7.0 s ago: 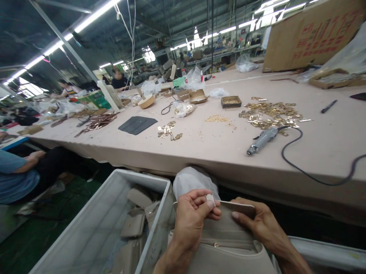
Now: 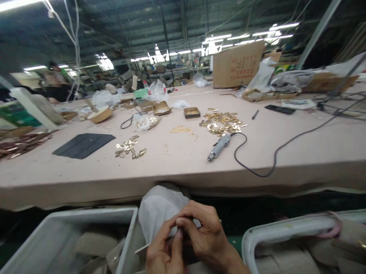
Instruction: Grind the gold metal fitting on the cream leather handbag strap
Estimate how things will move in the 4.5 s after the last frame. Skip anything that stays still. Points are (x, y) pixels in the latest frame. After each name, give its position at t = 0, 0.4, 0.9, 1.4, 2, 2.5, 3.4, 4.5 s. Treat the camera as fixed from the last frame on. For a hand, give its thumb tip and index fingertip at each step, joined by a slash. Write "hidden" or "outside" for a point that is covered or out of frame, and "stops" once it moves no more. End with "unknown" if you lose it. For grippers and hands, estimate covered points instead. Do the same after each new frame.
right hand: (182, 219)/(180, 227) (179, 215)/(175, 217) (180, 216)/(177, 216) (175, 216)/(180, 218) (177, 214)/(179, 219) (177, 214)/(180, 218) (176, 210)/(179, 219) (175, 210)/(178, 219)

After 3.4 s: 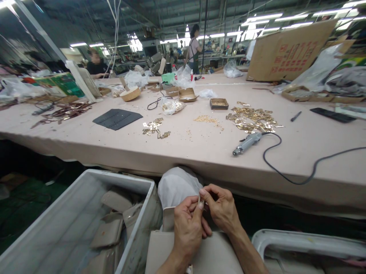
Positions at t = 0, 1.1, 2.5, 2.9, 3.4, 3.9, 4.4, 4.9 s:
cream leather handbag: (203, 254) (199, 256) (198, 259) (198, 259) (197, 263) (197, 261) (183, 242) (178, 190)
gold metal fitting: (201, 201) (201, 202) (201, 204) (200, 200) (199, 199) (200, 196) (187, 185) (170, 175)
left hand: (205, 199)/(205, 201) (204, 198)/(206, 198) (204, 199)/(203, 204) (206, 197)/(203, 201) (204, 199)/(203, 203) (203, 197)/(203, 200) (189, 184)/(191, 188) (169, 172)/(175, 180)
right hand: (201, 190)/(202, 199) (200, 189)/(201, 198) (198, 190)/(201, 201) (198, 190)/(200, 197) (197, 192)/(199, 197) (204, 185)/(203, 197) (198, 178)/(197, 184) (174, 139)/(176, 143)

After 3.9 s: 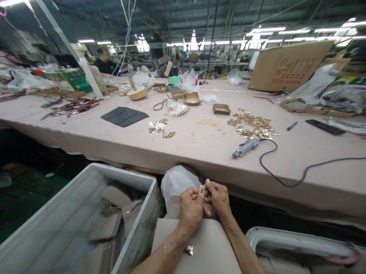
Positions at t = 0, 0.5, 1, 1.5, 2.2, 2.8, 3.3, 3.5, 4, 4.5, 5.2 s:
cream leather handbag: (198, 245) (186, 229) (182, 185) (180, 184) (192, 183) (204, 177) (198, 181) (194, 186) (192, 217) (191, 225) (190, 229)
gold metal fitting: (202, 191) (191, 182) (174, 172) (172, 171) (185, 170) (197, 168) (191, 171) (187, 172) (188, 174) hidden hidden
gold slotted metal plate: hidden hidden hidden hidden (170, 133) (176, 127) (182, 121) (180, 123) (192, 163) (188, 176) (190, 179)
left hand: (205, 192)/(204, 195) (192, 180)/(193, 184) (174, 169)/(178, 177) (171, 168)/(176, 176) (186, 167)/(186, 176) (200, 165)/(198, 173) (192, 168)/(192, 176) (187, 170)/(188, 176) (189, 173)/(192, 176) (190, 179)/(196, 176) (190, 179)/(195, 176)
right hand: (206, 182)/(204, 193) (201, 176)/(199, 181) (181, 140)/(182, 143) (173, 132)/(169, 130) (174, 133)/(170, 133) (177, 130)/(171, 127) (182, 122)/(179, 119) (182, 120)/(181, 120) (192, 157)/(193, 157) (189, 170)/(189, 171) (192, 174)/(189, 173)

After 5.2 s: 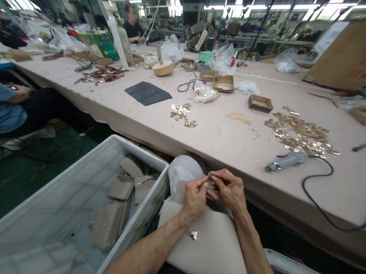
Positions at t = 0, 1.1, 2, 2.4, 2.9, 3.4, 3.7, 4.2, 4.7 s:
cream leather handbag: (203, 236) (205, 233) (204, 218) (203, 217) (204, 210) (206, 206) (206, 207) (205, 209) (205, 213)
grey corded rotary tool: hidden hidden hidden (269, 148) (252, 134) (249, 133) (249, 133) (249, 133) (254, 134)
left hand: (210, 182)/(216, 179) (213, 181)/(215, 186) (210, 179)/(211, 185) (209, 180)/(211, 188) (207, 180)/(209, 186) stops

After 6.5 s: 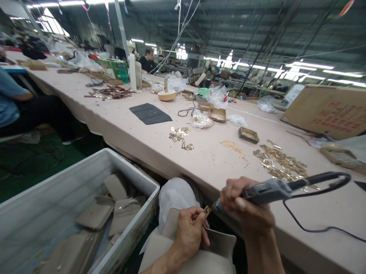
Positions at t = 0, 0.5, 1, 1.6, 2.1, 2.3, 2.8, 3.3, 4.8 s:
cream leather handbag: (192, 257) (200, 242) (205, 229) (204, 229) (204, 230) (204, 230) (203, 231) (203, 233) outside
gold slotted metal plate: (206, 212) (203, 205) (205, 201) (205, 201) (204, 201) (204, 201) (204, 202) (204, 202) (204, 205)
grey corded rotary tool: (256, 195) (249, 150) (243, 153) (242, 152) (242, 153) (242, 152) (242, 153) (243, 152) (242, 194)
left hand: (207, 210)/(208, 221) (206, 207)/(206, 211) (208, 202)/(208, 207) (207, 201)/(207, 206) (207, 202)/(207, 207) (207, 202)/(206, 207) (206, 202)/(206, 207) (206, 203)/(206, 208) (205, 208)/(208, 209)
right hand: (238, 199)/(236, 195) (246, 141)/(251, 145) (243, 143)/(245, 147) (241, 145)/(244, 148) (243, 143)/(244, 148) (243, 142)/(244, 148) (246, 141)/(244, 148) (248, 140)/(245, 148) (234, 180)/(239, 183)

